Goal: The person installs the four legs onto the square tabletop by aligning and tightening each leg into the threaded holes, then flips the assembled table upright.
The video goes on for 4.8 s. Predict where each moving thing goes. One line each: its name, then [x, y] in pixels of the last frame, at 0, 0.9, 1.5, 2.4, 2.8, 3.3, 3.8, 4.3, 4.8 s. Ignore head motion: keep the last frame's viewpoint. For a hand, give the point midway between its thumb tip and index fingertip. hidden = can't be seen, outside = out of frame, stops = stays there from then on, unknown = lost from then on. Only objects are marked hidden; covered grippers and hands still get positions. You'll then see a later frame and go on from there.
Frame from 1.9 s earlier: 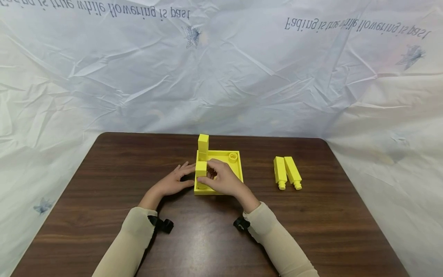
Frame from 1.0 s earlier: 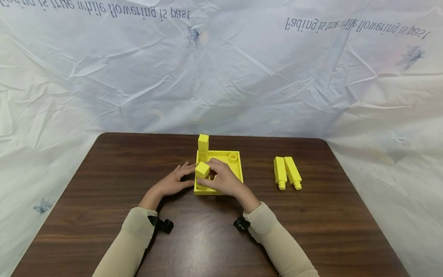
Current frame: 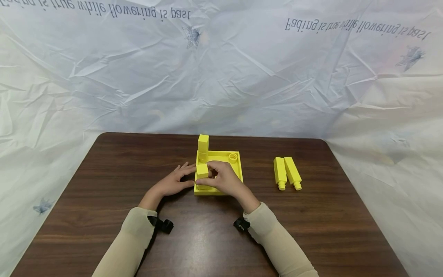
right hand: [203, 183] [201, 178] [196, 177] [196, 179] [197, 177] [197, 175] [197, 174] [203, 183] [205, 182]

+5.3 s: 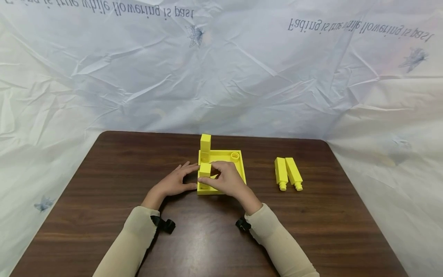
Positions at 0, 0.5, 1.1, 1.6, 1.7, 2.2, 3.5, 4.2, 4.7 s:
right hand: [208, 181] [208, 181] [206, 176] [231, 154] [239, 150] [270, 149] [273, 160] [270, 164] [270, 164]

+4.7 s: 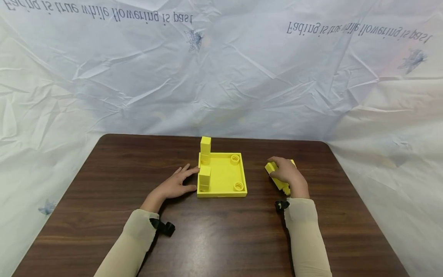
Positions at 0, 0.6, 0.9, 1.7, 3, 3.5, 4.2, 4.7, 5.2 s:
yellow square table leg: [277, 178] [276, 176] [275, 174] [270, 168] [266, 157] [265, 154] [259, 151] [253, 149] [250, 149]
right hand: [271, 167] [271, 164] [272, 161] [270, 156] [267, 146] [265, 145] [261, 142] [255, 142] [251, 142]

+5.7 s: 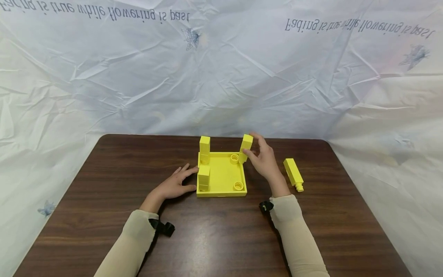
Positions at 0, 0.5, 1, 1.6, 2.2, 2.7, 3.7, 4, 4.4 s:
right hand: [248, 142] [246, 142] [246, 142] [246, 141] [246, 142] [242, 141] [239, 142] stops

